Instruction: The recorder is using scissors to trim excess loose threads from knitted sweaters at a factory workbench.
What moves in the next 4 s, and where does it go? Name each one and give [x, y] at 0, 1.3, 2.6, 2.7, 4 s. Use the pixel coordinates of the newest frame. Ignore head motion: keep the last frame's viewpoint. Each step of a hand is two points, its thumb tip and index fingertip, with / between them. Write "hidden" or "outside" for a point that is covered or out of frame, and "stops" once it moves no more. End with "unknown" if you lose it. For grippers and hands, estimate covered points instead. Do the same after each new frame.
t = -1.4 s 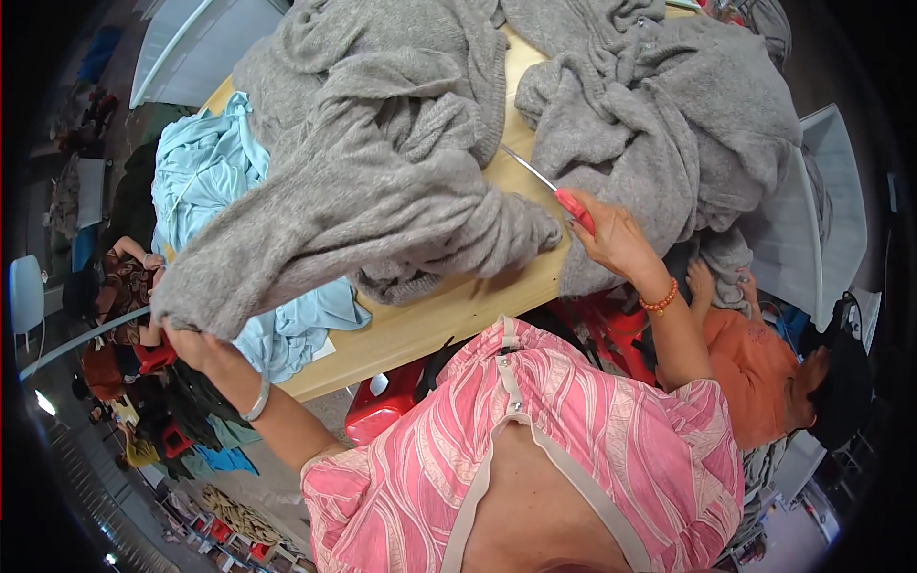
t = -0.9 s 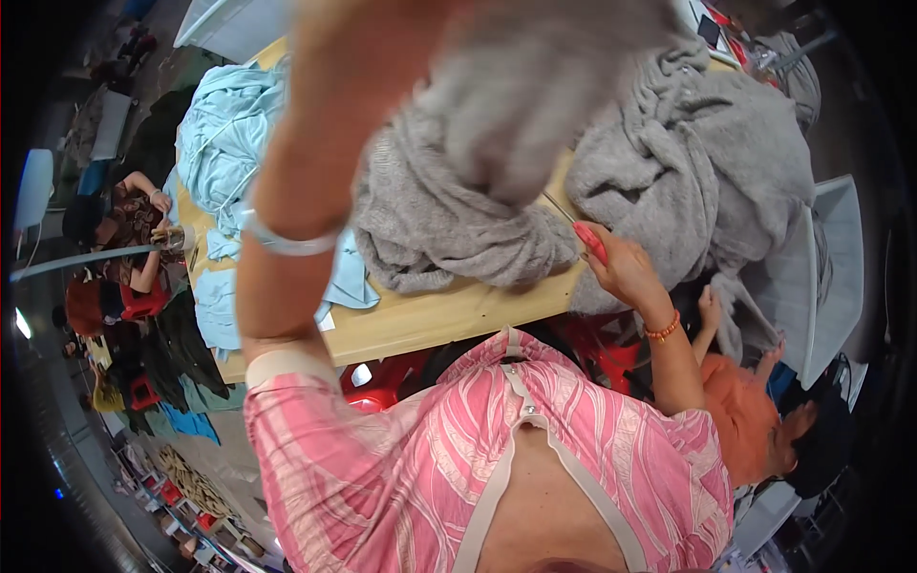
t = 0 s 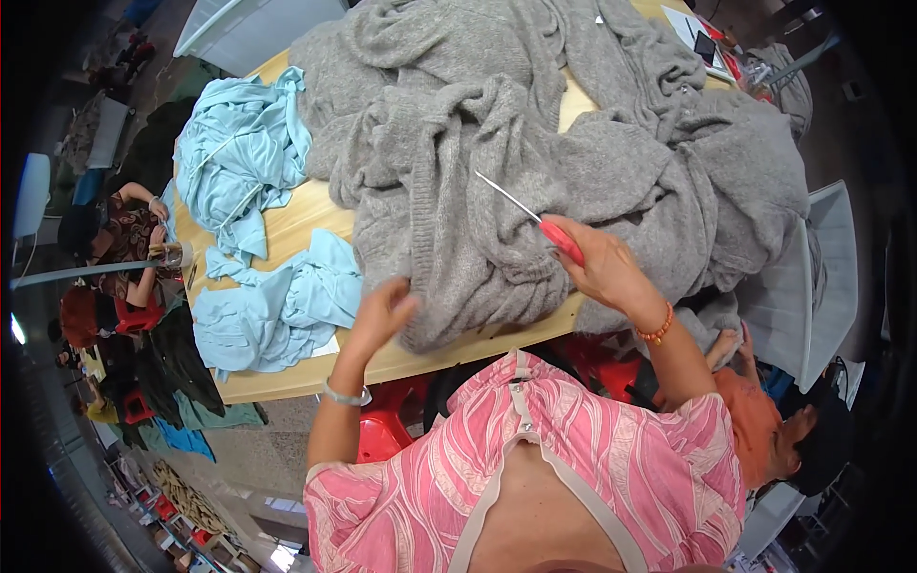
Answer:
red-handled scissors: [543, 225] [672, 224] [630, 111] [620, 135] [630, 181]
grey knitted cardigan: [480, 222] [530, 245] [489, 136] [485, 147] [507, 134]
left hand: [414, 301]/[406, 289] [512, 352]/[513, 342] [353, 144]/[312, 110] [362, 190]/[320, 155] [418, 140]/[395, 99]
right hand: [560, 252]/[554, 219] [659, 254]/[663, 239] [638, 146]/[637, 121] [629, 173]/[627, 147] [622, 208]/[632, 193]

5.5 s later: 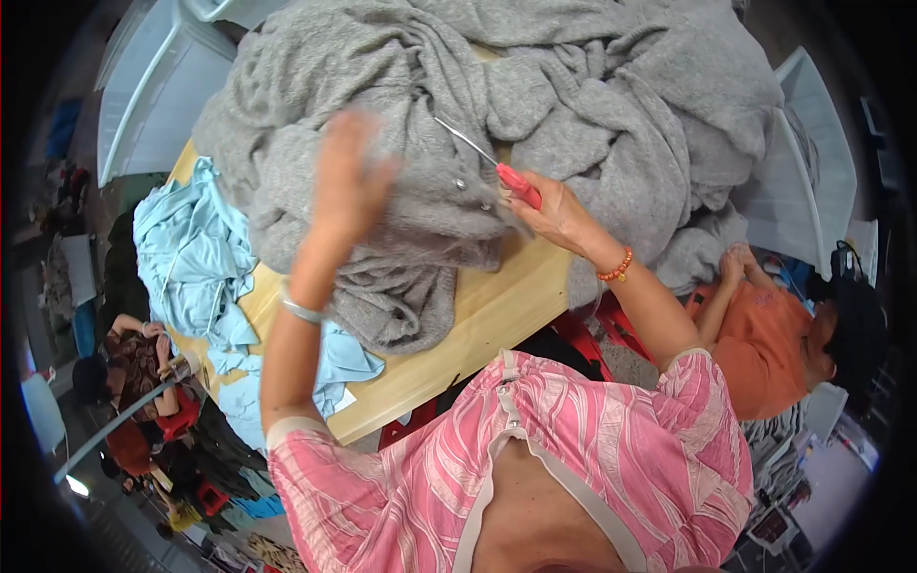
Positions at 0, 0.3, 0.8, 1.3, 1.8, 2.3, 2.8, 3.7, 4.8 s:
red-handled scissors: [502, 170] [542, 232] [554, 253] [564, 256] [563, 261] [589, 241] [549, 246] [455, 211] [484, 241]
grey knitted cardigan: [380, 165] [356, 176] [360, 173] [362, 169] [367, 161] [366, 159] [358, 156] [351, 130] [342, 187]
left hand: [380, 160]/[363, 121] [448, 213]/[449, 186] [502, 212]/[509, 183] [504, 212]/[511, 189] [502, 212]/[511, 187] [424, 186]/[417, 179] [353, 227]/[310, 210] [343, 137]/[319, 126] [358, 233]/[319, 218]
right hand: [507, 202]/[515, 188] [559, 256]/[565, 238] [571, 277]/[580, 267] [581, 279]/[591, 271] [582, 283]/[592, 279] [598, 266]/[607, 258] [564, 267]/[572, 257] [480, 233]/[490, 218] [505, 265]/[512, 246]

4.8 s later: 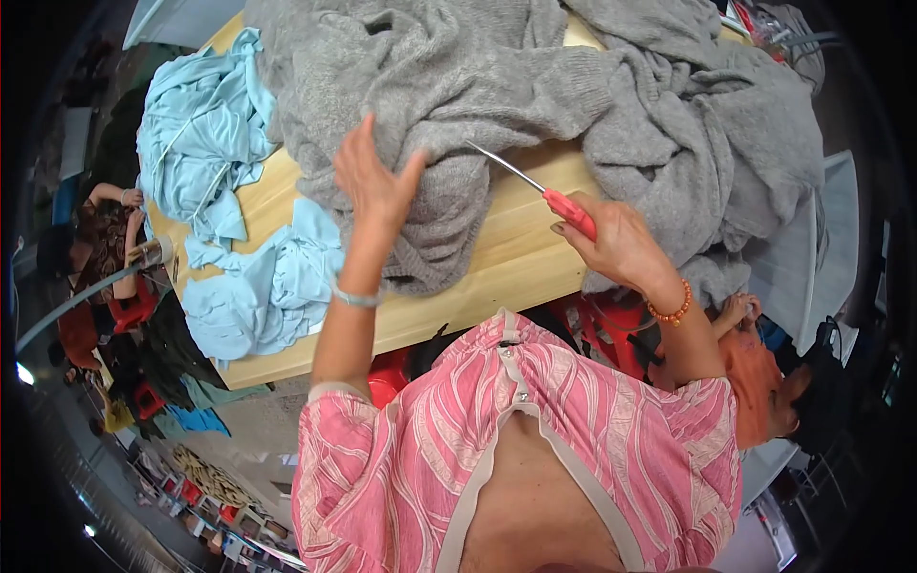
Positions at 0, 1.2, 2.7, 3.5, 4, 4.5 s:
red-handled scissors: [549, 196] hidden [576, 213] [587, 217] [530, 260] [557, 235]
grey knitted cardigan: [415, 93] [751, 274] [678, 167] stops
grey knitted cardigan: [423, 244] [423, 244] [472, 166] [478, 163] [466, 174] [430, 161]
left hand: [414, 146]/[377, 116] [638, 439]/[684, 400] [482, 278]/[485, 251] [527, 268]/[520, 243] [385, 311]/[392, 294] [306, 259]/[300, 253]
right hand: [564, 227]/[573, 212] [702, 263]/[705, 242] [577, 242]/[582, 214] [587, 251]/[589, 217] [546, 294]/[532, 258] [561, 264]/[556, 237]

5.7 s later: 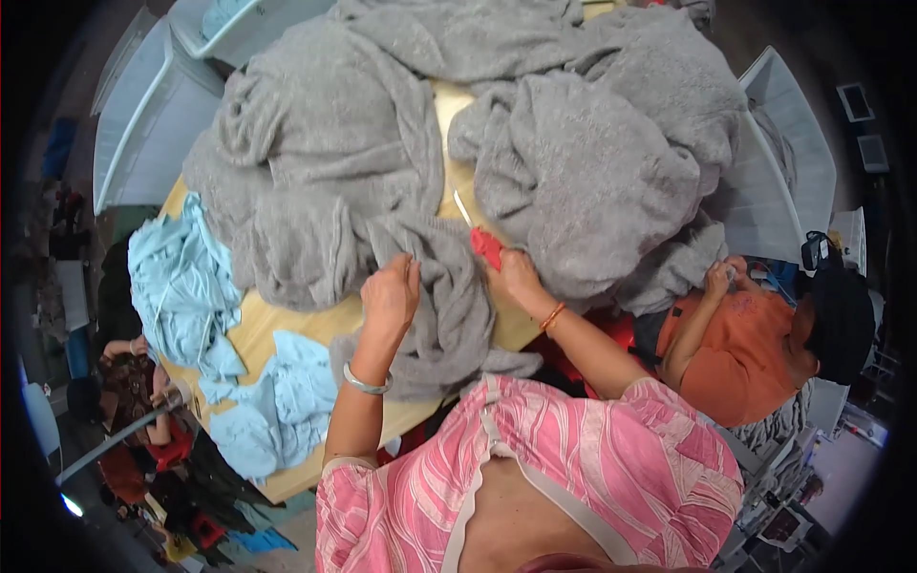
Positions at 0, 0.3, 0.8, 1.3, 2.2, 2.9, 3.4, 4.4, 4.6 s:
red-handled scissors: [476, 233] [457, 255] [488, 231] [540, 220] [523, 223] [506, 257] [414, 250] [450, 266] [452, 279]
grey knitted cardigan: [401, 286] [400, 287] [406, 291] [416, 310] [405, 290] [403, 277] [395, 270] stops
left hand: [427, 275]/[412, 268] [421, 237]/[419, 227] [433, 251]/[440, 233] [484, 232]/[498, 221] [305, 209]/[297, 187] [335, 230]/[302, 238] [335, 206]/[330, 204] [360, 231]/[357, 220] [389, 260]/[386, 250]
right hand: [486, 267]/[495, 264] [472, 284]/[482, 271] [486, 283]/[493, 278] [508, 279]/[509, 259] [500, 270]/[498, 251] [526, 279]/[526, 261] [442, 278]/[447, 259] [472, 292]/[480, 278] [481, 299]/[486, 284]

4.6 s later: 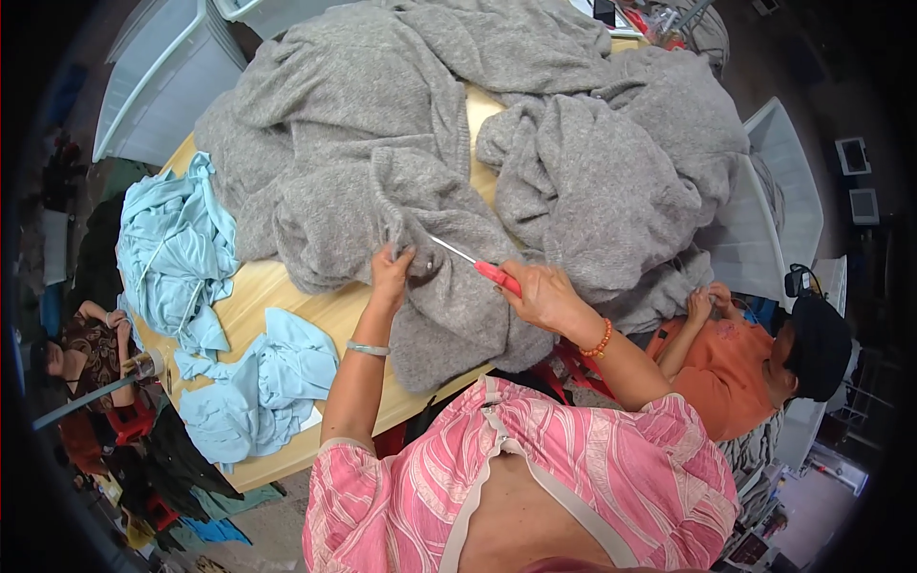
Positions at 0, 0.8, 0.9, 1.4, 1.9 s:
red-handled scissors: [480, 266] [496, 313] [497, 312] [502, 324] [521, 269]
grey knitted cardigan: [415, 251] [418, 244] [418, 242] [416, 250] [408, 272]
left hand: [411, 241]/[408, 230] [397, 247]/[410, 246] [395, 244]/[413, 239] [393, 261]/[410, 254] [409, 262]/[378, 246]
right hand: [506, 289]/[512, 276] [525, 329]/[529, 317] [528, 336]/[533, 324] [532, 340]/[534, 326] [537, 298]/[541, 284]

